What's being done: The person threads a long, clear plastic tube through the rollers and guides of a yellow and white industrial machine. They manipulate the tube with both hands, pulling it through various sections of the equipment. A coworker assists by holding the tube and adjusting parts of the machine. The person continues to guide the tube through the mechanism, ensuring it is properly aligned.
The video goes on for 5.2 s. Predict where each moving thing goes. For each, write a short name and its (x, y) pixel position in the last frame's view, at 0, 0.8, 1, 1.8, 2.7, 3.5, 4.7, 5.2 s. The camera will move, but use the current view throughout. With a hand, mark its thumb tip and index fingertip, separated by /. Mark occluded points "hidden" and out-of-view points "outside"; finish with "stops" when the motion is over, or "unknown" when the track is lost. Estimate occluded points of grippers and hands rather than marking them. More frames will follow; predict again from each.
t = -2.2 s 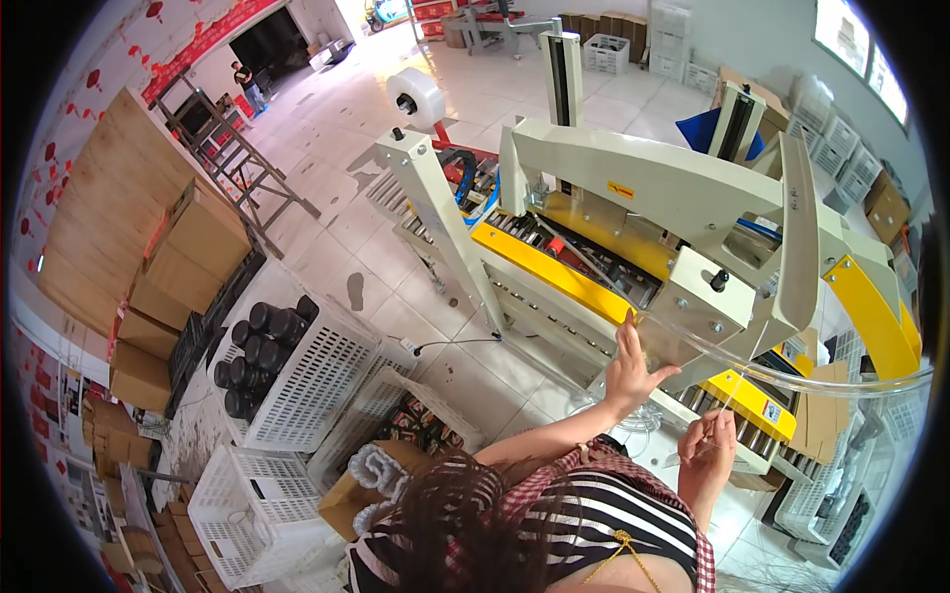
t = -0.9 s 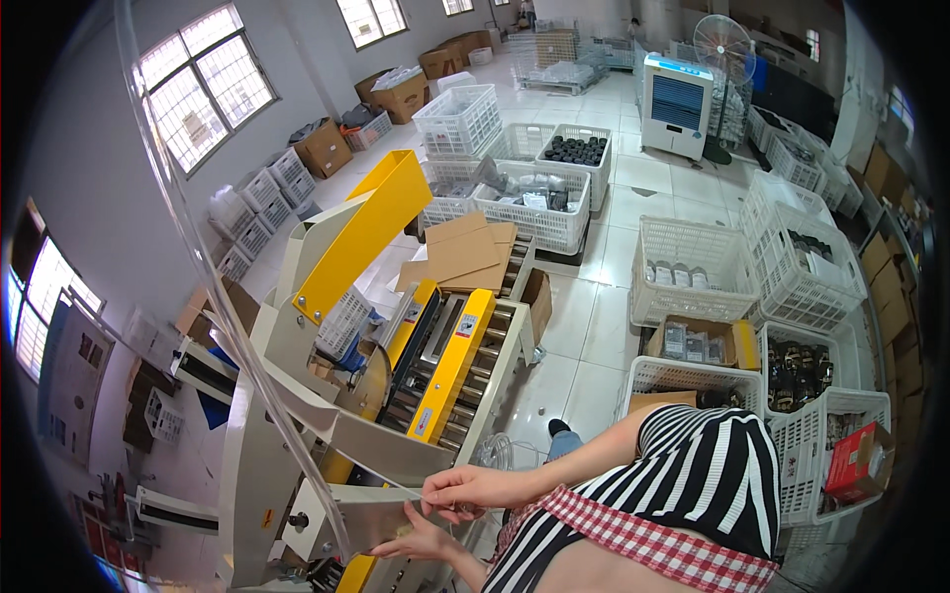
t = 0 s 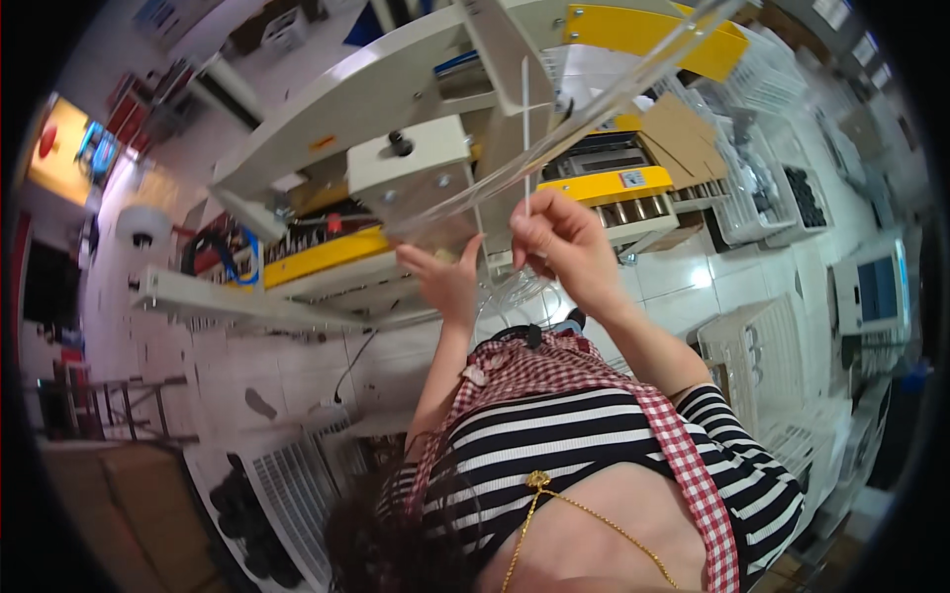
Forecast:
long clear plastic tube: (534, 154) (406, 129) (386, 159) (364, 148) (317, 103) outside outside (584, 19)
white zip ties: (527, 185) (381, 123) (379, 129) (576, 199) (531, 250) (572, 174) (441, 54) (493, 98)
left hand: (480, 238)/(395, 243) (443, 232)/(374, 228) (441, 232)/(391, 222) (438, 228)/(398, 221) (321, 190)/(327, 181) (392, 210)/(395, 206) (428, 221)/(416, 226) (415, 217)/(400, 207)
right hand: (518, 221)/(515, 224) (387, 157)/(384, 145) (383, 169)/(386, 151) (566, 221)/(563, 220) (520, 280)/(526, 279) (560, 202)/(547, 177) (426, 127)/(410, 115) (477, 171)/(454, 117)

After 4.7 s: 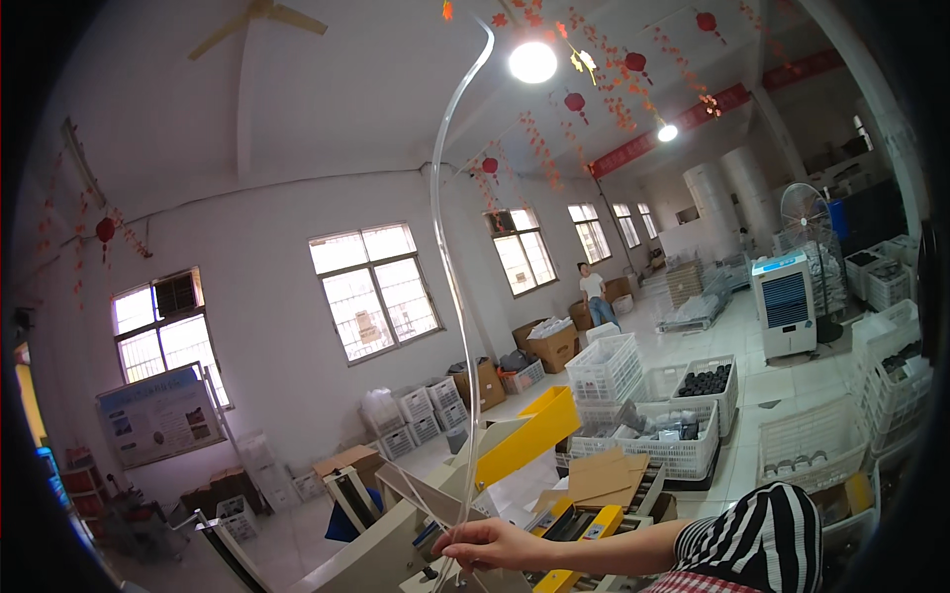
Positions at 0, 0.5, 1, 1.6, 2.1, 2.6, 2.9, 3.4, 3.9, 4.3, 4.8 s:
long clear plastic tube: (473, 430) (481, 472) (377, 526) (398, 579) (381, 569) (397, 525) (380, 523) (352, 525) (240, 436) (229, 453) (215, 476)
white zip ties: (436, 519) (468, 526) (562, 524) (556, 554) (553, 552) (538, 549) (540, 552) (546, 550) (565, 522) (584, 516) (591, 520)
right hand: (447, 549)/(434, 551) (479, 554)/(456, 542) (571, 531)/(555, 548) (562, 547)/(554, 559) (556, 549)/(552, 561) (548, 564)/(542, 575) (549, 566)/(542, 578) (555, 564)/(550, 575) (575, 533)/(570, 544) (592, 525)/(587, 536) (600, 527)/(594, 537)

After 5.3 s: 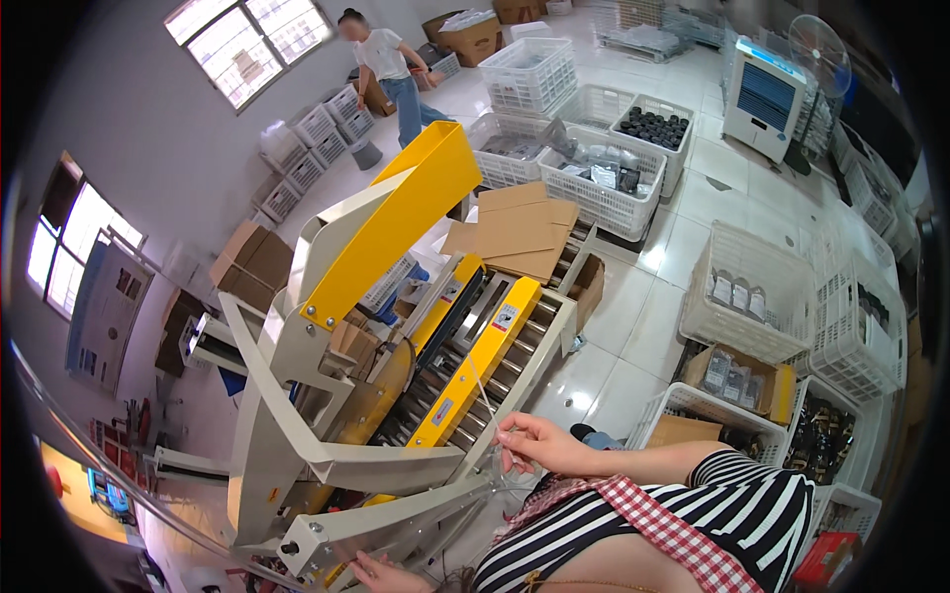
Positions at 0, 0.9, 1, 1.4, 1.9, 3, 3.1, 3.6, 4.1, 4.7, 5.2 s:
long clear plastic tube: (171, 522) (195, 495) (214, 488) (309, 466) (413, 426) (432, 442) (419, 442) (293, 440) (386, 451) (375, 453) (375, 454)
white zip ties: (493, 415) (490, 434) (487, 436) (469, 458) (423, 507) hidden hidden hidden (423, 513) (420, 522) (416, 519)
left hand: (360, 555)/(351, 558) (362, 551)/(356, 557) (364, 548)/(357, 554) (387, 538)/(360, 550) (410, 530)/(364, 547) (419, 510)/(370, 544) (407, 518)/(366, 550) (392, 513)/(354, 543) (397, 500)/(358, 535) stops
right hand: (502, 435)/(497, 443) (500, 447)/(494, 453) (498, 451)/(492, 458) (477, 470)/(475, 476) (428, 512)/(427, 517) (412, 523)/(411, 523) (409, 532)/(407, 532) (409, 527)/(404, 527) (423, 509)/(421, 515) (424, 525)/(423, 528) (420, 519)/(421, 526)

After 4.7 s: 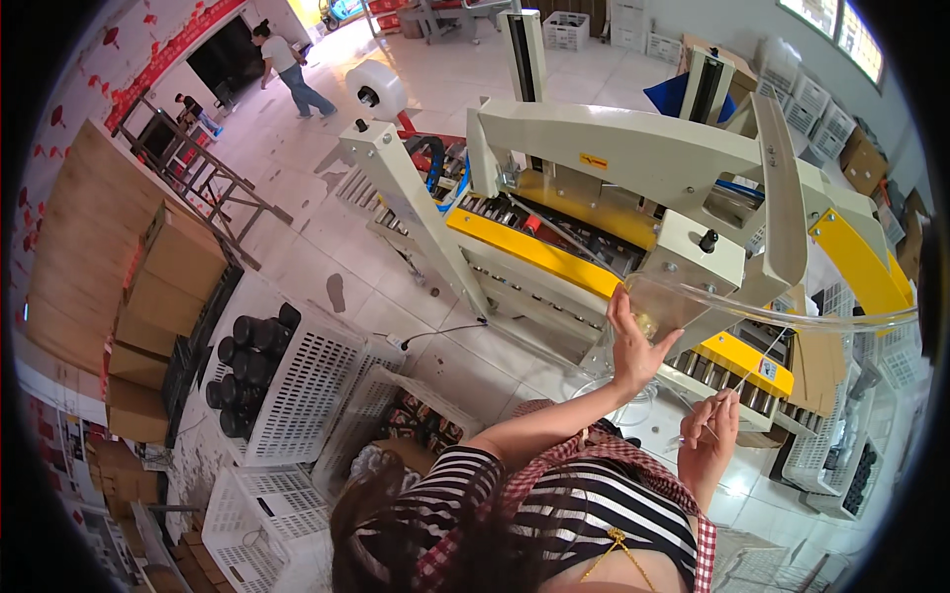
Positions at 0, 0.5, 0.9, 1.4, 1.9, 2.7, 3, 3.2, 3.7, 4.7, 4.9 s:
long clear plastic tube: (742, 311) (743, 312) (745, 313) (743, 307) (745, 298) stops
white zip ties: (732, 394) (728, 387) (725, 384) (677, 406) (675, 394) (638, 389) (624, 322) (595, 323) (582, 327) (522, 285) (530, 290)
right hand: (730, 400)/(719, 396) (731, 392)/(717, 392) (729, 388)/(717, 390) (682, 407)/(673, 409) (677, 396)/(669, 394) (628, 402)/(627, 393) (610, 348)/(606, 334) (585, 342)/(577, 327) (578, 342)/(568, 330) (531, 297)/(515, 288) (542, 296)/(525, 285)

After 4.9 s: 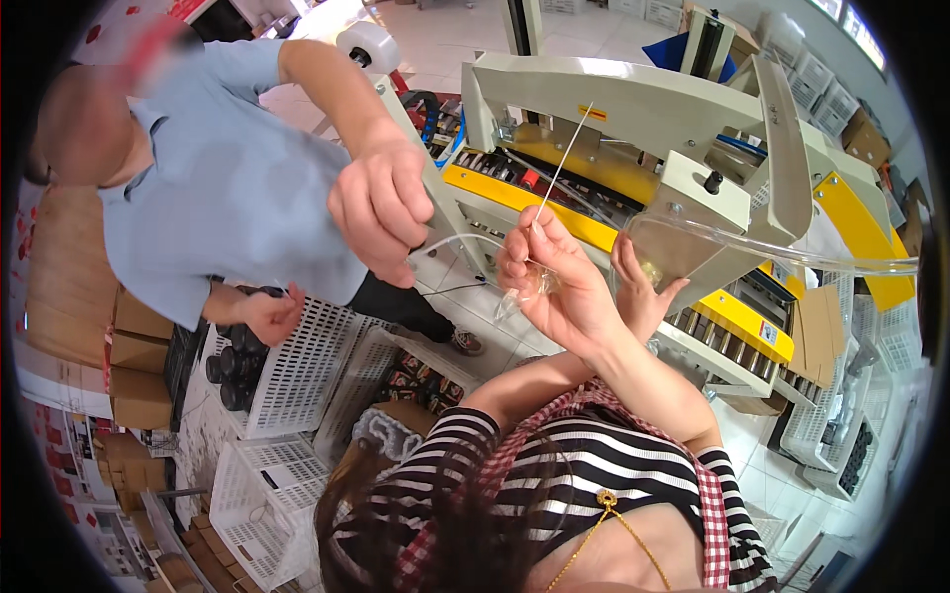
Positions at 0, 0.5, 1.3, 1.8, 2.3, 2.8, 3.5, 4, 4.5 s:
long clear plastic tube: (750, 246) (742, 244) (684, 153) (683, 137) (662, 120) (641, 116) (637, 120) (657, 110) (619, 78)
white zip ties: (531, 227) (687, 225) stops
small clear plastic wrapper: (515, 299) (566, 364) (736, 415) (729, 430) (731, 446) stops
left hand: (684, 281)/(623, 235) (680, 280)/(618, 236) (663, 272)/(605, 232) (668, 266)/(607, 231) (669, 260)/(607, 226) (667, 265)/(604, 230) (669, 267)/(605, 230) (678, 270)/(634, 229) (658, 260)/(635, 231)
right hand: (544, 231)/(526, 220) (556, 315)/(527, 308) (739, 380)/(727, 377) (734, 394)/(722, 391) (738, 409)/(726, 407) stops

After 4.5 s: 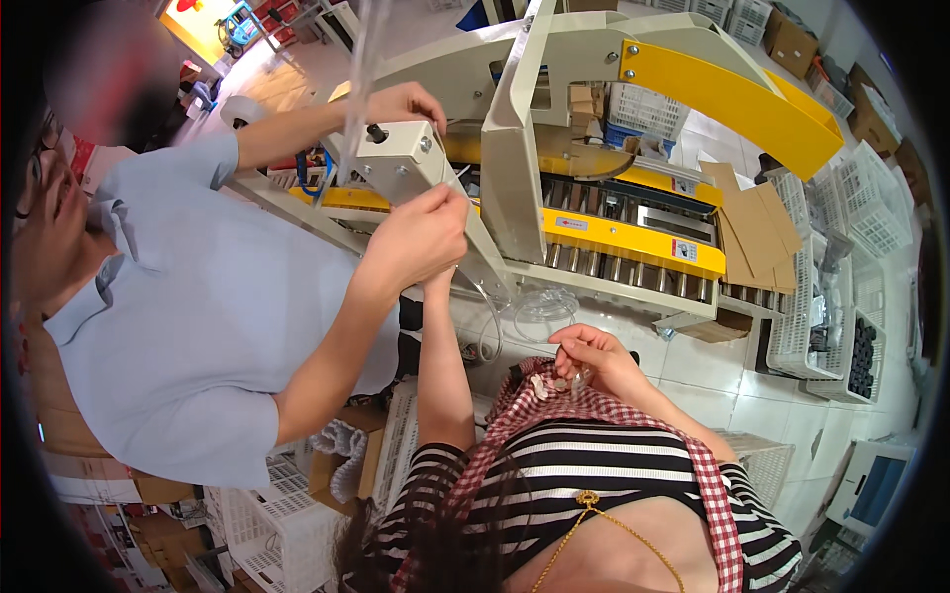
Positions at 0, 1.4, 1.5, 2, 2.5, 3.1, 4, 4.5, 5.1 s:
long clear plastic tube: (361, 82) (373, 102) (363, 102) (311, 109) (282, 101) (267, 103) (284, 112) (243, 141) (203, 129)
left hand: (460, 215)/(431, 198) (465, 216)/(389, 203) unknown
right hand: (569, 345)/(553, 341) (569, 346)/(552, 344) (569, 346)/(552, 344) (569, 344)/(553, 342) (570, 344)/(554, 342) (571, 343)/(554, 341) (569, 342)/(554, 341) (600, 279)/(591, 267) (601, 224)/(628, 190)

